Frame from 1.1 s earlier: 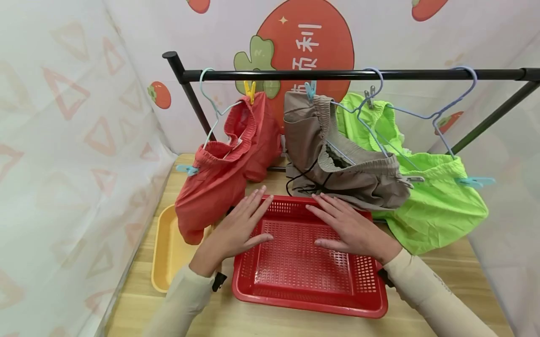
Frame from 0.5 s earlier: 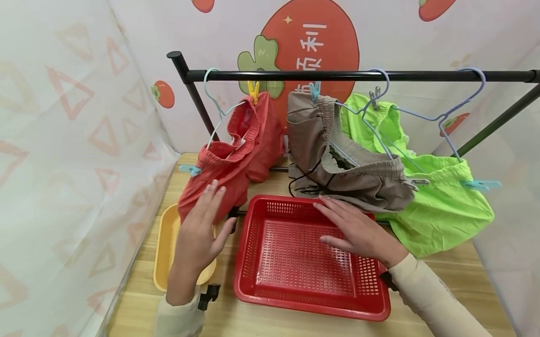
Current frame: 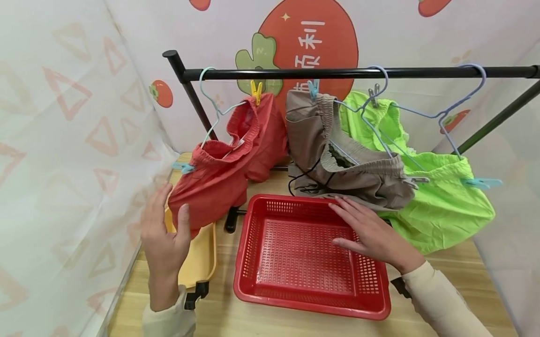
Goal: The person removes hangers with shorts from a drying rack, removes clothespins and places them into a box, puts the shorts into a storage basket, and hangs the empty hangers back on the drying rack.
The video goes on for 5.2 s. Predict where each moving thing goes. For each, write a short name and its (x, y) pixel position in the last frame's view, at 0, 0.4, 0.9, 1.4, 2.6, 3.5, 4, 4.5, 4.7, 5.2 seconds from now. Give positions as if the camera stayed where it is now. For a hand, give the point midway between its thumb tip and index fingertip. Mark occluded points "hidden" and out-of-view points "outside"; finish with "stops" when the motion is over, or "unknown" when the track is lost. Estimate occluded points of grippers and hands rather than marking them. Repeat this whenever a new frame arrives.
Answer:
red shorts: (229, 167) (232, 165) (234, 164) (231, 168) (220, 179) (230, 197) (245, 207) (274, 218) (286, 222) (309, 234)
mint green hanger: (220, 116) (221, 115) (221, 116) (222, 118) (208, 116) (224, 144) (241, 165) (270, 182) (286, 187) (314, 197)
light blue clothespin: (183, 168) (183, 168) (186, 169) (181, 169) (152, 165) (149, 186) (160, 194) (193, 197) (209, 199) (239, 202)
yellow clothespin: (256, 92) (258, 92) (256, 91) (258, 97) (258, 98) (294, 132) (323, 154) (348, 181) (360, 190) (387, 207)
left hand: (176, 196) (178, 188) (183, 183) (176, 187) (143, 185) (140, 200) (155, 205) (185, 209) (202, 209) (230, 213)
right hand: (334, 224) (349, 234) (363, 245) (367, 243) (373, 238) (373, 237) (372, 237) (392, 225) (404, 217) (409, 212)

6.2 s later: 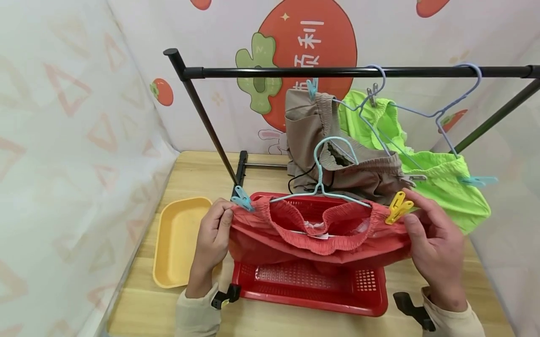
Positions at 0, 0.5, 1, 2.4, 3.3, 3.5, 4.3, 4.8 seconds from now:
red shorts: (316, 239) (313, 241) (312, 247) (312, 251) stops
mint green hanger: (320, 196) (312, 199) (307, 211) (314, 222) stops
light blue clothespin: (242, 199) (245, 207) (247, 218) (254, 223) (253, 221) (251, 222) (240, 215) (237, 214)
yellow clothespin: (398, 208) (385, 209) (372, 218) (370, 227) (369, 226) (369, 227) (370, 230) (374, 224)
left hand: (235, 211) (240, 220) (244, 227) (254, 224) (250, 220) (248, 221) (232, 209) (229, 209)
right hand: (408, 202) (394, 207) (381, 216) (375, 221) (377, 222) (376, 223) (373, 240) (380, 237)

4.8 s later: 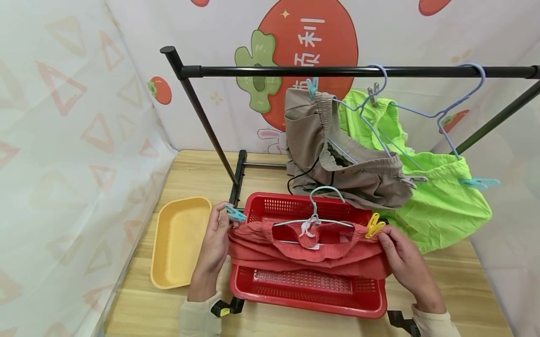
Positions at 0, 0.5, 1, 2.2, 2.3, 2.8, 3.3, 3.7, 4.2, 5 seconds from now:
red shorts: (309, 253) (308, 252) (308, 251) (294, 246) (292, 247) (294, 247) (294, 247) (294, 248) (296, 248) (317, 253)
light blue clothespin: (235, 214) (207, 219) (189, 237) (206, 237) stops
yellow clothespin: (374, 226) (374, 226) (372, 225) (371, 226) (371, 226) (376, 225) (374, 226) (375, 231) (385, 230) (277, 231)
left hand: (228, 210) (201, 220) (188, 237) (350, 249) (361, 242) (382, 223) (382, 226) (383, 232) (390, 232) (270, 232)

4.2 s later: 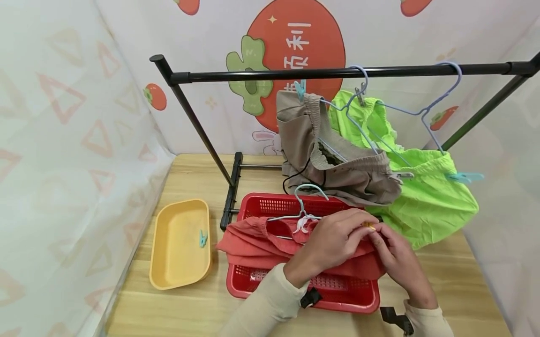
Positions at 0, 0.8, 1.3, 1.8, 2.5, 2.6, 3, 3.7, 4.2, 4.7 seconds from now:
red shorts: (289, 246) (310, 251) (303, 250) (304, 249) (304, 248) (304, 247) (308, 250) stops
yellow clothespin: (368, 226) (264, 229) (180, 237) (181, 245) (179, 240) stops
left hand: (377, 228) (260, 231) (178, 239) (184, 247) (242, 227) (245, 226) (253, 233) (256, 226) (260, 228) (273, 228)
right hand: (369, 236) (369, 233) (369, 232) (372, 231) (373, 231) (373, 230) (375, 230) (366, 225) (353, 228) (353, 230)

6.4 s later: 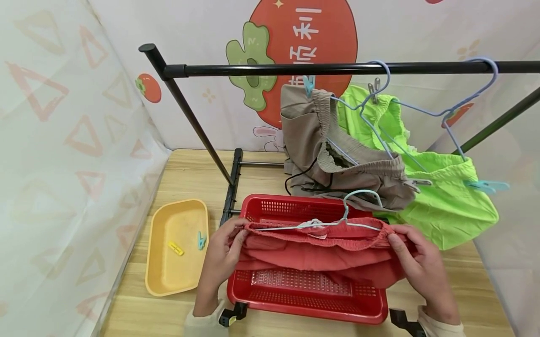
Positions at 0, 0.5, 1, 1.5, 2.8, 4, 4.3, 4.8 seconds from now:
mint green hanger: (339, 224) (342, 220) (345, 217) (349, 217) (324, 227) (284, 229) (262, 228) (241, 227)
left hand: (248, 229) (245, 223) (244, 221) (249, 222) (240, 222) (213, 234) (190, 236) (163, 241)
right hand: (390, 234) (391, 233) (383, 228) (388, 230) (364, 238) (357, 237) stops

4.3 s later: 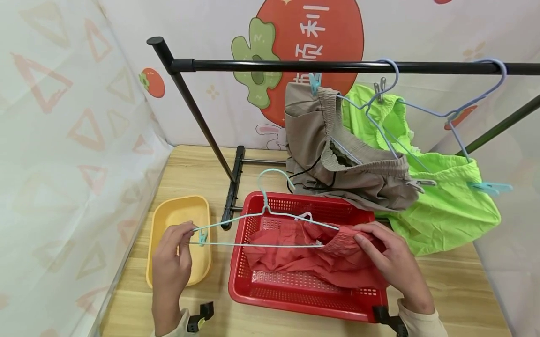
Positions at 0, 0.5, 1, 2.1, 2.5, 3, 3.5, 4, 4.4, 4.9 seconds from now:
mint green hanger: (265, 225) (244, 224) (237, 197) (199, 155) (205, 154) (214, 143) (222, 139) (223, 138) (231, 143) (233, 142)
left hand: (193, 232) (166, 236) (163, 232) (174, 232) (174, 229) (179, 219) (190, 214) (191, 208) (195, 205) (192, 211)
right hand: (356, 236) (356, 239) (352, 242) (379, 243) (381, 249) (379, 253) (379, 254) (379, 256) (375, 257) (357, 264)

